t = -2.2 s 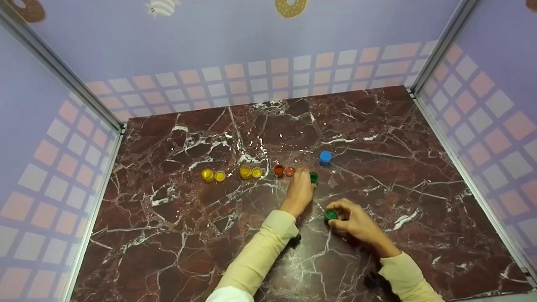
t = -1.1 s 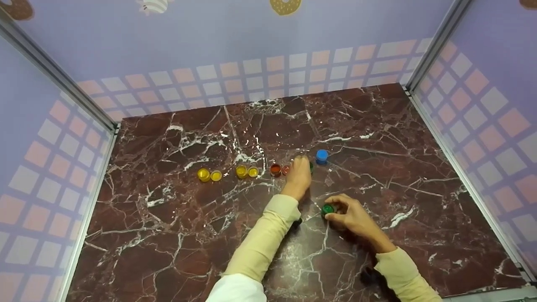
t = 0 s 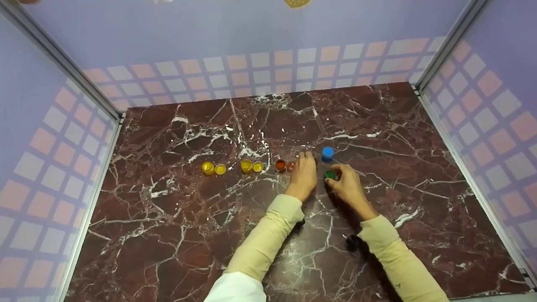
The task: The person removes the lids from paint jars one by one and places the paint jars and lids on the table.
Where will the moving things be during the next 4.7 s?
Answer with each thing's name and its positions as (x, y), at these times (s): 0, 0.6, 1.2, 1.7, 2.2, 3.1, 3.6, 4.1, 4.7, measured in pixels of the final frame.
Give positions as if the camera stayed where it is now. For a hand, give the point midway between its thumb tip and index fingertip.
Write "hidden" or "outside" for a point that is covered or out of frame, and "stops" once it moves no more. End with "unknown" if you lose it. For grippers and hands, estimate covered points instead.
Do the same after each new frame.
blue paint jar: (327, 157) (327, 157) (327, 157) (327, 157) (327, 157) (326, 158) (327, 157) (342, 163) (343, 182)
blue jar lid: (327, 152) (327, 152) (327, 152) (327, 152) (327, 152) (326, 154) (329, 154) (343, 160) (345, 179)
right hand: (326, 171) (321, 167) (321, 165) (322, 165) (324, 162) (320, 150) (327, 150) (341, 157) (341, 178)

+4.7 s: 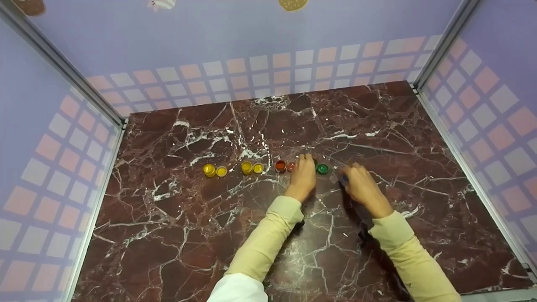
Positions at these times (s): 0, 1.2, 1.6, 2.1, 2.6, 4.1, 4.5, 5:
blue paint jar: (343, 181) (327, 200) (314, 207) (299, 214) (292, 218) stops
blue jar lid: (345, 178) (327, 195) (314, 202) (300, 209) (293, 213) stops
left hand: (306, 161) (304, 197) (297, 206) (289, 214) (292, 215) (287, 212) stops
right hand: (341, 177) (319, 194) (307, 201) (293, 208) (287, 209) (284, 210) (286, 212) (287, 203)

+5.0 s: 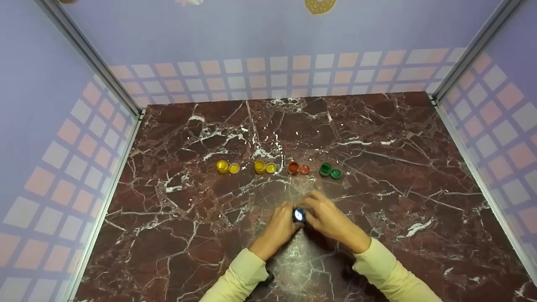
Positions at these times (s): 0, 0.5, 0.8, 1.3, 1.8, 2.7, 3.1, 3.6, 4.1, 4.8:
right hand: (299, 205) (297, 202) (295, 207) (293, 211) (293, 215) (300, 199) (296, 202) (295, 209) (293, 210) (294, 217)

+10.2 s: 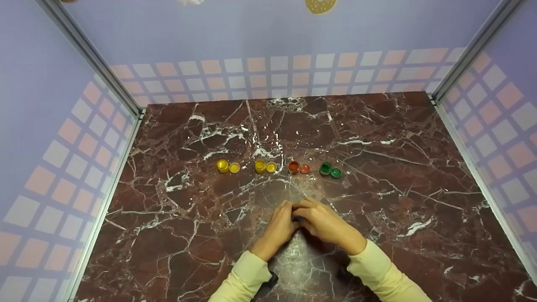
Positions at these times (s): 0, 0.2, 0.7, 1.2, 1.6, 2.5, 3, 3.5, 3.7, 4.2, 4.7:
right hand: (294, 216) (295, 207) (301, 200) (293, 208) (293, 209) (295, 216) (297, 211) (306, 194) (299, 200) (295, 208) (295, 211)

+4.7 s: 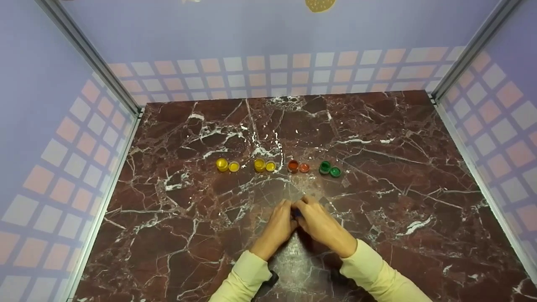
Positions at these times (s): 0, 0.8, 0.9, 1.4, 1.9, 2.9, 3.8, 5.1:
blue paint jar: hidden (298, 214) (298, 214) (301, 215) (306, 215) (330, 206) (354, 191) hidden
blue jar lid: (296, 212) (304, 211) (305, 210) (316, 208) (333, 207) (359, 206) (375, 204) (381, 202)
left hand: (292, 212) (298, 211) (298, 210) (300, 212) (305, 211) (328, 203) (351, 187) (352, 163)
right hand: (294, 210) (300, 207) (300, 207) (310, 206) (331, 203) (354, 201) (368, 199) (373, 196)

